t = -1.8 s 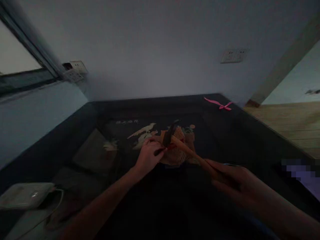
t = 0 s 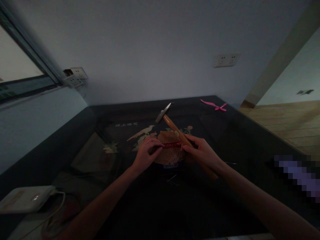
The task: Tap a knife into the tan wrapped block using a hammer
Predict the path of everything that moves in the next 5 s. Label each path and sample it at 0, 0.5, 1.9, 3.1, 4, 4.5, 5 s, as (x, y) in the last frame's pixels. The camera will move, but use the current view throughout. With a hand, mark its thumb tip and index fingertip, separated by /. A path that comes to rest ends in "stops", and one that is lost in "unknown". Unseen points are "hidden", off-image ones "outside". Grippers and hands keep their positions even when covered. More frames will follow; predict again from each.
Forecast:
wooden-handled hammer: (182, 137) (182, 138) (180, 145) (180, 145) (184, 138) (209, 146) (216, 153)
left hand: (161, 148)/(164, 148) (160, 147)/(161, 149) (158, 150)/(158, 152) (160, 152)/(160, 152) (160, 150)/(159, 151) (141, 158)/(143, 154) (169, 181)/(168, 179)
right hand: (182, 146)/(176, 137) (183, 149)/(177, 138) (180, 154)/(174, 144) (181, 154)/(173, 142) (184, 149)/(178, 137) (210, 157)/(205, 144) (215, 163)/(209, 150)

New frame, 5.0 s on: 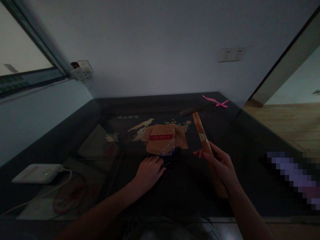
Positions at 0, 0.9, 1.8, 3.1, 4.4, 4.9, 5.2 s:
wooden-handled hammer: (206, 143) (202, 144) (199, 146) (197, 146) (184, 141) (181, 146) (182, 144)
small metal nail: (166, 165) (163, 179) (154, 131) (157, 138) (157, 139) hidden hidden
left hand: (162, 168)/(161, 167) (158, 178)/(160, 178) (153, 131)/(153, 123) (156, 139)/(157, 134) (156, 139)/(156, 141) stops
right hand: (203, 152)/(200, 141) (200, 153)/(198, 142) (197, 155)/(196, 144) (195, 153)/(194, 144) (193, 160)/(181, 149) (194, 164)/(182, 147) (195, 164)/(182, 147)

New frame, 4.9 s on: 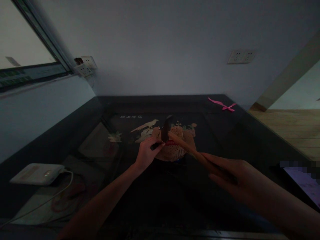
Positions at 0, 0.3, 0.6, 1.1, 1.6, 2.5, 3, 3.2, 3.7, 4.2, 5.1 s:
wooden-handled hammer: (194, 153) (194, 151) (196, 152) (193, 150) (192, 153) (194, 152) (200, 147) (193, 151) (203, 147) (207, 148) (200, 152)
right hand: (209, 174)/(195, 155) (210, 175)/(195, 155) (211, 174)/(196, 157) (210, 174)/(194, 157) (210, 178)/(193, 158) (212, 177)/(195, 159) (213, 173)/(200, 152) (210, 175)/(194, 158) (215, 169)/(205, 152) (218, 172)/(208, 155) (205, 166)/(198, 151)

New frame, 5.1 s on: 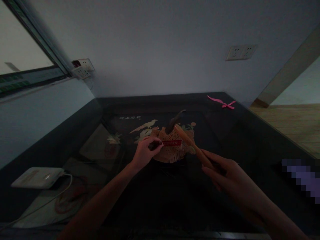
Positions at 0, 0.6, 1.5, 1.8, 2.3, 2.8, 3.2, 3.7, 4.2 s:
wooden-handled hammer: (198, 152) (192, 155) stops
right hand: (203, 167)/(196, 151) (198, 169)/(189, 154) stops

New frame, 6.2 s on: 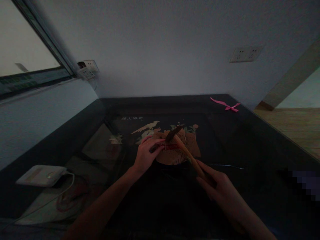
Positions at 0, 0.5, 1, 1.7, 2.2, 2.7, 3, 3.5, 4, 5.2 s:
wooden-handled hammer: (193, 159) (193, 159) (192, 159) (193, 160) (193, 160) (194, 163) (195, 164) (195, 165) (195, 165) (198, 164)

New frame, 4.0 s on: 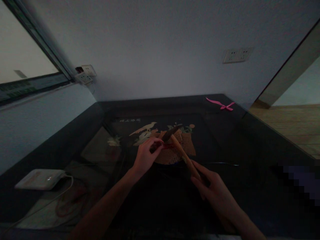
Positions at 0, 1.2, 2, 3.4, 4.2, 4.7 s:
wooden-handled hammer: (190, 163) (192, 162) (202, 157) (195, 156) (191, 161) (194, 157)
left hand: (161, 146)/(163, 144) (162, 147)/(163, 146) (162, 149)/(163, 146) (164, 149)/(163, 150) stops
right hand: (192, 176)/(186, 160) (194, 177)/(189, 161) (199, 173)/(199, 157) (212, 179)/(197, 160) stops

